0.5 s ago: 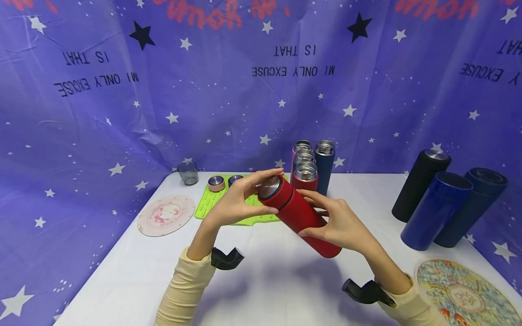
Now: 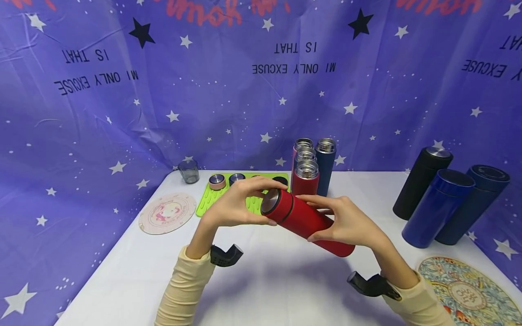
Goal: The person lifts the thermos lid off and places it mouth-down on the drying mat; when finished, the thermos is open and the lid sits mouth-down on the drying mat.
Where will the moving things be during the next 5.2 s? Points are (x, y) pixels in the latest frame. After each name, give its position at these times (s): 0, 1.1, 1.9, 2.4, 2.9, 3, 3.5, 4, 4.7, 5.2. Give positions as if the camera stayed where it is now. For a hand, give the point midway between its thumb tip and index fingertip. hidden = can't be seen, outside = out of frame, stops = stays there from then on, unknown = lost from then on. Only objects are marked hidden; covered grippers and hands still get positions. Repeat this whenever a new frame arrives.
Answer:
red thermos body: (316, 225) (318, 226) (318, 215) (322, 225) (320, 216) (320, 215) (323, 224) (320, 216) (323, 218) (325, 223)
left hand: (278, 206) (278, 213) (282, 198) (284, 212) (286, 201) (286, 203) (286, 211) (285, 202) (285, 203) (287, 211)

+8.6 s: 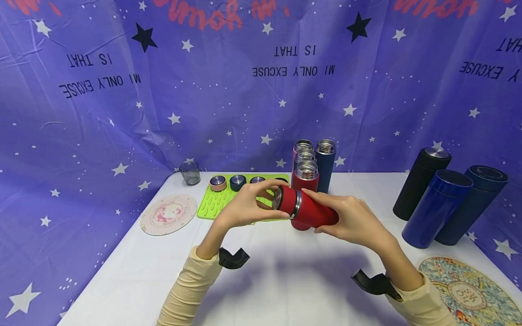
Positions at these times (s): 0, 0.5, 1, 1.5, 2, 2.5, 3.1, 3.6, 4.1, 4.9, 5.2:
red thermos body: (327, 216) (330, 210) (338, 196) (341, 187) (338, 185) (335, 183) (330, 183) stops
red thermos lid with steel top: (284, 199) (274, 189) (259, 180) (235, 185) (220, 192) (214, 196) stops
left hand: (287, 203) (273, 190) (259, 181) (236, 186) (221, 192) (215, 195) (213, 195) (209, 196) (215, 204) (229, 217) (228, 217)
right hand: (309, 215) (317, 205) (336, 182) (344, 173) (342, 173) (341, 171) (334, 173) (331, 173) (329, 176) (356, 195) (387, 200)

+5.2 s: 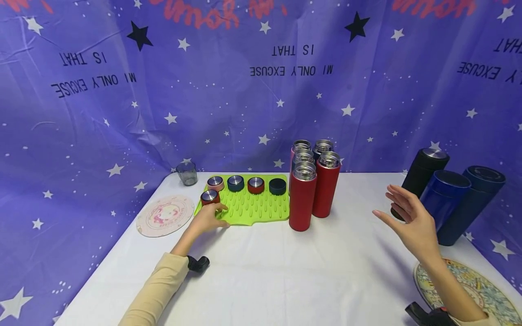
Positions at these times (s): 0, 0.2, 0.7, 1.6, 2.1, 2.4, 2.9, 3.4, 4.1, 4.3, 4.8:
glossy blue thermos body: (436, 207) (436, 207) (436, 207) (433, 215) (428, 216) (416, 218) (369, 228) (320, 229) (296, 236) (298, 237) (299, 230)
glossy blue thermos lid: (449, 183) (449, 183) (449, 183) (450, 184) (445, 185) (438, 186) (379, 190) (312, 191) (272, 200) stops
left hand: (226, 218) (226, 218) (226, 218) (226, 219) (227, 213) (239, 209) (262, 202) (273, 195) (271, 199) (273, 202) (270, 204)
right hand: (386, 201) (414, 204) (453, 208) (440, 207) (436, 210) (425, 210) (372, 216) (318, 218) (288, 225) (288, 227) (290, 222)

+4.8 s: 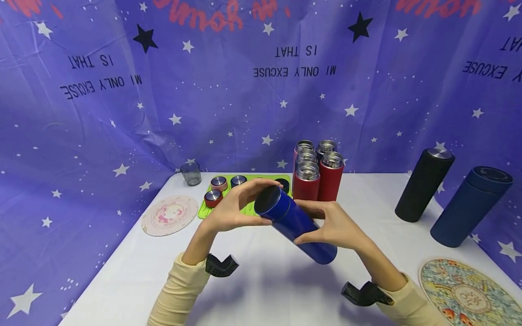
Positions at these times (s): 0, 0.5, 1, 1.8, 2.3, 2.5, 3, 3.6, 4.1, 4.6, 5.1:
glossy blue thermos body: (301, 229) (306, 227) (307, 228) (304, 221) (309, 223) (315, 230) (317, 231) (311, 219) (318, 228) (318, 227) (314, 218)
glossy blue thermos lid: (271, 202) (270, 202) (270, 204) (269, 197) (272, 198) (273, 207) (273, 214) (273, 202) (276, 208) (276, 211) (275, 202)
left hand: (272, 203) (270, 202) (271, 206) (269, 198) (272, 197) (276, 206) (276, 218) (275, 202) (278, 209) (278, 215) (277, 204)

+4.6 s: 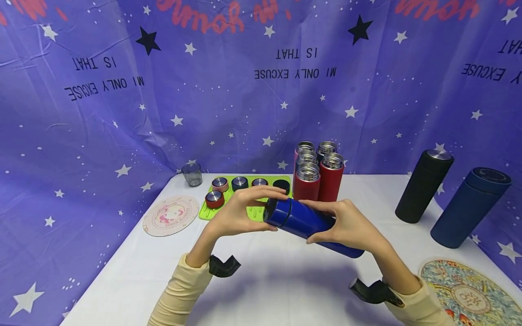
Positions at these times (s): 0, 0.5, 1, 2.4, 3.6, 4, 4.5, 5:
glossy blue thermos body: (319, 226) (315, 218) (319, 228) (313, 214) (319, 216) (321, 219) (320, 215) (318, 210)
glossy blue thermos lid: (277, 211) (276, 202) (277, 210) (273, 199) (278, 202) (278, 207) (276, 200) (267, 190)
left hand: (279, 215) (278, 204) (280, 213) (275, 200) (276, 203) (276, 207) (274, 202) (266, 190)
right hand: (303, 222) (299, 218) (302, 222) (298, 215) (304, 216) (304, 219) (306, 216) (311, 207)

